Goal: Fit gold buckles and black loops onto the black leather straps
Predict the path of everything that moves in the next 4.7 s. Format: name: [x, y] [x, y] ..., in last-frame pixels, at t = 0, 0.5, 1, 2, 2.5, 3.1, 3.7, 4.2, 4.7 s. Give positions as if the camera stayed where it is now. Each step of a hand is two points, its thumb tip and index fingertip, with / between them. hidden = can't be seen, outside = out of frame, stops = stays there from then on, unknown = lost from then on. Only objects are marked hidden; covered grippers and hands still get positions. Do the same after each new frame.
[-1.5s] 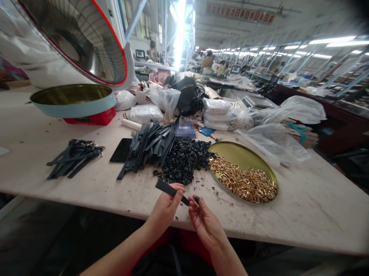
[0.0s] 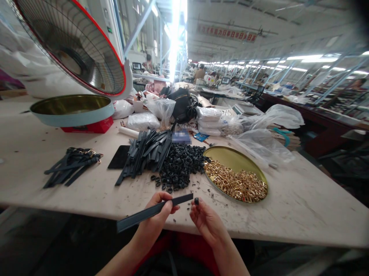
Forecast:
black leather strap: [155, 211] [164, 213] [159, 212] [187, 190] [184, 186] [182, 201] [180, 203] [184, 200] [182, 205]
gold buckle: hidden hidden hidden [210, 174] [205, 173] [193, 204] [195, 193] [185, 200] [183, 205]
left hand: [173, 201]/[172, 202] [179, 204]/[178, 204] [182, 204]/[180, 205] [187, 191]/[186, 197] [188, 187]/[186, 191] [192, 206]/[190, 208] [182, 203]/[180, 213] [185, 201]/[184, 210] [186, 206]/[182, 215]
right hand: [197, 199]/[197, 200] [196, 197]/[196, 194] [193, 201]/[193, 199] [209, 174]/[208, 176] [206, 172]/[205, 175] [193, 209]/[185, 197] [197, 193]/[195, 190] [190, 196]/[187, 200] [185, 207]/[184, 203]

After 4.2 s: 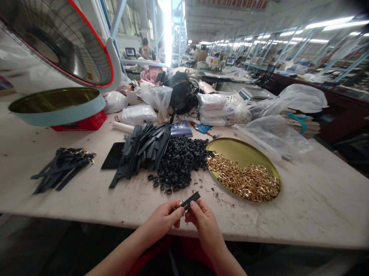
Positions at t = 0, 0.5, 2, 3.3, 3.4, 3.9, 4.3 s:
black leather strap: [182, 206] [180, 214] [172, 194] [177, 216] [177, 216] [175, 215] [179, 229]
gold buckle: [184, 206] [181, 215] hidden hidden hidden [196, 208] [202, 228]
small black loop: hidden hidden [189, 180] [186, 215] [186, 215] [184, 214] [184, 229]
left hand: [184, 209]/[183, 218] [185, 217]/[180, 225] [177, 193]/[174, 200] [184, 216]/[181, 208] [183, 215]/[180, 208] [180, 223]/[188, 211] [185, 231]/[188, 222]
right hand: [190, 202]/[186, 206] [182, 219]/[182, 212] [188, 184]/[191, 185] [189, 213]/[183, 213] [187, 213]/[183, 216] [187, 208]/[190, 204] [190, 224]/[188, 227]

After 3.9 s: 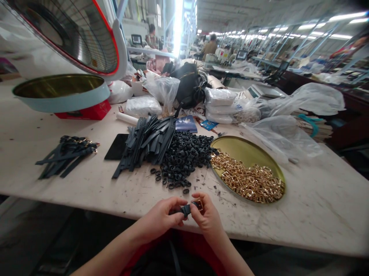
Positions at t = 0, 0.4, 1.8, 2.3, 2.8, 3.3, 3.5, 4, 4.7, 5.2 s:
black leather strap: [178, 210] [181, 224] [182, 241] [186, 242] [186, 210] [179, 200] [181, 202] stops
black leather strap: hidden hidden hidden hidden hidden hidden [141, 145] [161, 207] [152, 218] [165, 207]
gold buckle: [199, 205] [204, 221] hidden hidden hidden hidden hidden hidden hidden hidden
small black loop: [186, 209] [187, 226] [188, 245] hidden hidden hidden hidden hidden hidden hidden
left hand: [183, 218]/[191, 207] [188, 227]/[191, 217] [185, 249]/[183, 261] [189, 254]/[189, 262] [187, 207]/[184, 206] [154, 145]/[149, 146] [145, 148]/[142, 149] [145, 199]/[142, 197] [166, 203]/[170, 204] [171, 203]/[170, 210]
right hand: [190, 204]/[193, 200] [193, 220]/[191, 222] [195, 242]/[190, 243] [194, 244]/[186, 239] [195, 206]/[192, 205] [197, 198]/[195, 197] [200, 198]/[199, 196] [194, 222]/[192, 231] [187, 192]/[186, 196] [188, 195]/[189, 195]

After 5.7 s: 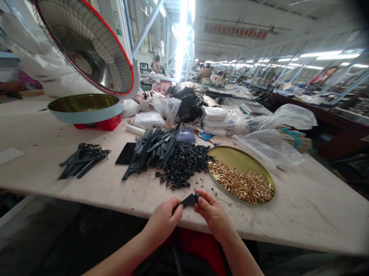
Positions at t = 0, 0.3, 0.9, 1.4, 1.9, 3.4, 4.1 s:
black leather strap: [179, 206] [180, 211] [183, 192] [188, 187] [184, 203] [185, 209] [184, 216]
gold buckle: hidden hidden [220, 175] [208, 182] [194, 202] [186, 210] [184, 216]
left hand: [183, 206]/[182, 215] [184, 213]/[186, 220] [187, 190]/[185, 200] [194, 187]/[193, 195] [192, 203]/[192, 203] [188, 215]/[186, 220] [191, 220]/[184, 226]
right hand: [198, 198]/[197, 194] [197, 205]/[196, 201] [216, 183]/[214, 182] [209, 180]/[209, 187] [194, 202]/[192, 200] [190, 209]/[188, 213] [188, 214]/[192, 220]

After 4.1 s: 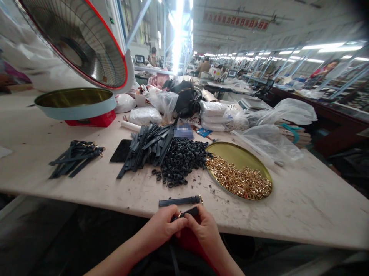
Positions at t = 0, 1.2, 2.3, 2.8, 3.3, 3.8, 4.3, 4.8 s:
black leather strap: [180, 215] [172, 192] [182, 200] [182, 195] [183, 207] [179, 222] [184, 209] [188, 210]
gold buckle: [180, 215] hidden hidden hidden [188, 205] [195, 215] [197, 208] [202, 208]
small black loop: hidden [189, 182] [192, 196] [190, 194] hidden hidden hidden hidden
left hand: [188, 220]/[180, 226] [178, 191]/[177, 195] [189, 200]/[189, 207] [188, 196]/[190, 202] [186, 207]/[186, 201] [188, 221]/[185, 222] [187, 216]/[191, 211] [190, 215]/[193, 220]
right hand: [185, 213]/[189, 220] [189, 184]/[191, 184] [195, 194]/[192, 198] [192, 192]/[191, 195] [198, 199]/[192, 208] [193, 215]/[192, 221] [191, 208]/[190, 210] [198, 208]/[194, 209]

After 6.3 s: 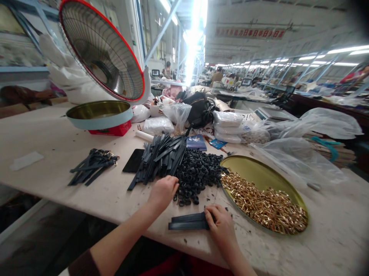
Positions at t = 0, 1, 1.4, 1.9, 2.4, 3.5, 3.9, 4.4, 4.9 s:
black leather strap: hidden [188, 229] [178, 239] [174, 222] [192, 215] [198, 206] [203, 210] [200, 225] [197, 236]
small black loop: hidden hidden hidden [211, 183] [208, 209] hidden hidden hidden hidden
gold buckle: hidden hidden hidden hidden hidden [241, 183] [238, 183] [217, 218] [200, 236]
left hand: [178, 185]/[179, 184] [155, 228]/[152, 217] [175, 243]/[176, 253] [186, 208]/[188, 210] [194, 216]/[193, 227] [200, 204]/[195, 216] [204, 209]/[200, 220] [207, 229]/[208, 240] [202, 239]/[200, 248]
right hand: [207, 210]/[205, 211] [234, 230]/[213, 233] [198, 221]/[197, 223] [211, 186]/[210, 186] [210, 207]/[207, 202] [239, 185]/[240, 183] [238, 185]/[237, 186] [220, 218]/[216, 211] [208, 233]/[203, 235]

